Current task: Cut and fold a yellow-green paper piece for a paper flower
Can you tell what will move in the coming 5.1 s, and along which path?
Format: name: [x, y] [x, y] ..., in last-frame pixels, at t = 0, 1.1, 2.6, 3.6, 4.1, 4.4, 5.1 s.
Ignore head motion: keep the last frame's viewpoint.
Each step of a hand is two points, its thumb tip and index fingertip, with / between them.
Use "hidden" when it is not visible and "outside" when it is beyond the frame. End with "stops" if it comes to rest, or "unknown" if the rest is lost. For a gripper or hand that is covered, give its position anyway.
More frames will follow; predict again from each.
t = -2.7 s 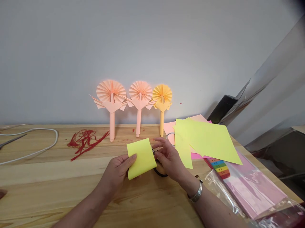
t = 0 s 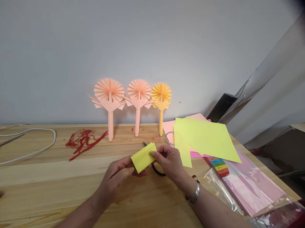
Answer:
yellow-green paper strip: [144, 158] [146, 162] [146, 163] [142, 155] [142, 154] [142, 153] [130, 152]
left hand: [137, 166]/[146, 157] [143, 165]/[148, 168] [143, 164]/[146, 166] [139, 155]/[142, 154] [131, 150]/[139, 153] [135, 153]/[141, 149] [130, 150]/[130, 146]
right hand: [151, 152]/[155, 158] [150, 155]/[152, 160] [150, 155]/[151, 162] [153, 148]/[152, 161] [152, 149]/[153, 158] [152, 154]/[147, 151] [163, 163]/[159, 158]

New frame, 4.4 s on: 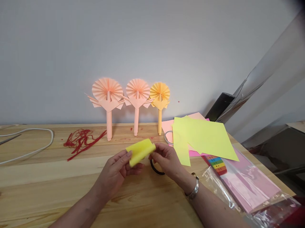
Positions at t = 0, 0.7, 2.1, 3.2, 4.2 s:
yellow-green paper strip: [141, 152] [128, 151] [139, 169] [142, 170] [144, 154]
black scissors: [154, 162] [154, 157] [186, 145] stops
left hand: [134, 152]/[140, 148] [128, 149]/[129, 145] [137, 157]/[139, 155] [134, 151]/[141, 152] [130, 147]/[130, 142]
right hand: [151, 153]/[145, 150] [162, 162]/[158, 157] [149, 156]/[151, 153] [149, 160]/[144, 152] [163, 143]/[161, 147]

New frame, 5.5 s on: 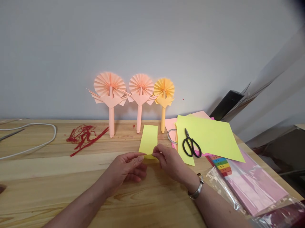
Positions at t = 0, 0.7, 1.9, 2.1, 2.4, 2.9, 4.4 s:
left hand: [143, 156]/[146, 156] [140, 154]/[142, 152] [141, 154]/[140, 156] [141, 155]/[140, 157] [141, 156]/[140, 159] [141, 156]/[141, 158] [142, 157]/[139, 160]

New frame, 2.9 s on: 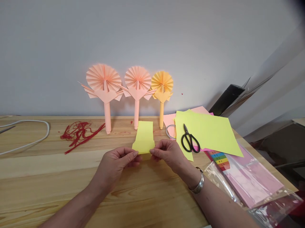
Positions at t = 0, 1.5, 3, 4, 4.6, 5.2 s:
yellow-green paper strip: [144, 139] [143, 141] [145, 139] [141, 145] stops
left hand: [138, 152]/[138, 154] [139, 153]/[137, 157] [136, 149]/[134, 145] [144, 158]/[146, 161] stops
right hand: [149, 150]/[156, 152] [149, 152]/[156, 150] [152, 151]/[158, 155] [146, 154]/[152, 165] [142, 159]/[148, 166] [145, 159]/[151, 165]

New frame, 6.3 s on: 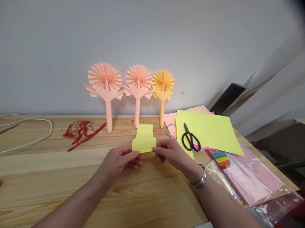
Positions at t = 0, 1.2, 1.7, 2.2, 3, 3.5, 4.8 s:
yellow-green paper strip: [144, 139] [142, 142] [145, 144] [152, 165] [152, 171] [152, 169] [135, 143]
smaller pink paper flower: [138, 92] [138, 92] [138, 92] [138, 92] [135, 99] [137, 93] [139, 93]
left hand: [140, 152]/[141, 156] [143, 154]/[145, 156] [145, 159]/[148, 162] [149, 187]/[151, 195] [150, 194]/[157, 200] [148, 189]/[151, 196] [140, 154]/[143, 154]
right hand: [153, 149]/[158, 155] [151, 144]/[154, 158] [156, 136]/[158, 151] [157, 139]/[159, 138] [132, 122]/[136, 127] [132, 117]/[141, 122] [146, 154]/[147, 155]

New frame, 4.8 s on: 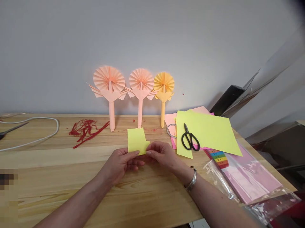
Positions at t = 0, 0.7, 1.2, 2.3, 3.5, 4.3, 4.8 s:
left hand: [142, 151]/[144, 152] [144, 156]/[148, 157] [146, 158]/[149, 156] [145, 159]/[148, 157] [143, 157]/[143, 160] [139, 150]/[133, 144] [146, 163]/[147, 155]
right hand: [147, 152]/[148, 153] [147, 157]/[149, 161] [147, 159]/[149, 163] [145, 159]/[150, 163] [150, 154]/[156, 158] [152, 150]/[158, 155] [149, 156]/[156, 160]

